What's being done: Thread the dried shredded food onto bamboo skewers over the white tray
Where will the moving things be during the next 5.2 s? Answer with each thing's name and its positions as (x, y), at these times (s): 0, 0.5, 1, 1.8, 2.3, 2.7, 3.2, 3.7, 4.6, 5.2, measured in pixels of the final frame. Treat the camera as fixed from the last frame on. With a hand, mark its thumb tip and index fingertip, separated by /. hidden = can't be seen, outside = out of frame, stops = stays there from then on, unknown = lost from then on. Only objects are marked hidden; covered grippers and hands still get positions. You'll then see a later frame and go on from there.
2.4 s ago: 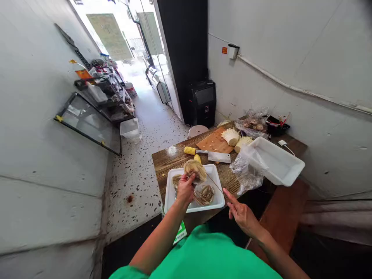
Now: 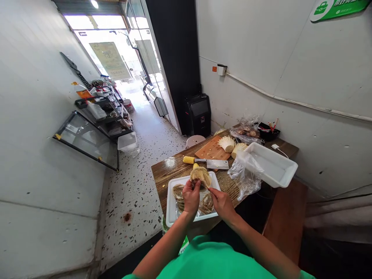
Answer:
coiled bundle of dried shredded food: (201, 176) (201, 176) (200, 177) (199, 176) (199, 175) (199, 176) (198, 177) (202, 179) (190, 173) (185, 192)
bamboo skewer: (209, 189) (210, 190) (209, 192) (209, 189) (209, 189) (209, 190) (209, 189) (210, 190) (199, 189) (195, 207)
right hand: (211, 193)/(206, 189) (211, 195)/(206, 193) (211, 197)/(206, 194) (210, 194)/(209, 199) (212, 193)/(208, 194) (210, 195)/(206, 197) (210, 195)/(208, 201) (212, 193)/(208, 197) (202, 192)/(199, 193) (199, 208)/(202, 211)

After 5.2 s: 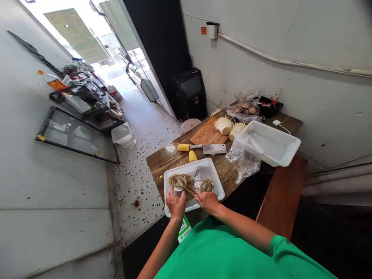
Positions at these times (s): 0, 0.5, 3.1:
left hand: (182, 190)/(175, 185) (210, 187)/(206, 187) unknown
right hand: (195, 198)/(198, 200) (248, 190)/(246, 195) (254, 111)/(252, 112)

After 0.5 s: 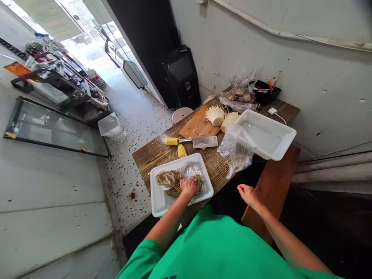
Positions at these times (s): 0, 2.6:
right hand: (239, 186)/(237, 190) (250, 97)/(248, 99)

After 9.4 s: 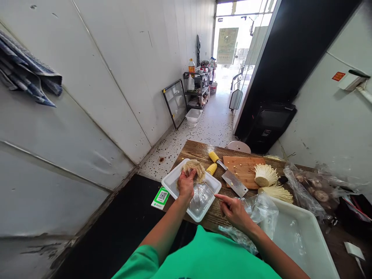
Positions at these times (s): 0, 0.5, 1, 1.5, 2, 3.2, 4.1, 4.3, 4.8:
coiled bundle of dried shredded food: (195, 170) (195, 171) (194, 170) (199, 170) (204, 170) (211, 173) (214, 173) (216, 173) (203, 166)
bamboo skewer: (212, 191) (212, 194) (212, 194) (212, 189) (210, 184) (221, 187) (223, 189) (225, 189) (215, 183)
right hand: (221, 202)/(214, 198) (221, 205)/(213, 199) (221, 205)/(212, 200) (217, 198)/(212, 195) (215, 191)/(209, 189) (222, 189)/(217, 192) (220, 186)/(217, 189) (221, 185)/(219, 191) (219, 188)/(218, 194)

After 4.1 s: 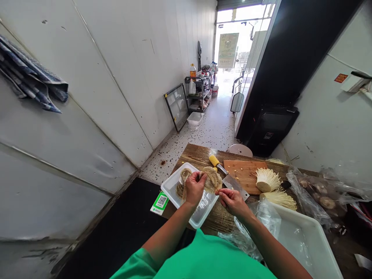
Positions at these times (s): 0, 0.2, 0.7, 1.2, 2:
coiled bundle of dried shredded food: (212, 179) (214, 179) (201, 171) (188, 171) (185, 177)
bamboo skewer: (221, 195) (222, 195) (213, 189) (193, 194) (189, 194)
left hand: (208, 175)/(206, 177) (210, 176)/(209, 176) (200, 167)/(197, 167) (189, 168)/(187, 168) (185, 189)/(182, 189)
right hand: (218, 192)/(215, 196) (218, 192)/(217, 197) (216, 194)/(216, 201) (193, 199)/(193, 206) (191, 196)/(189, 203)

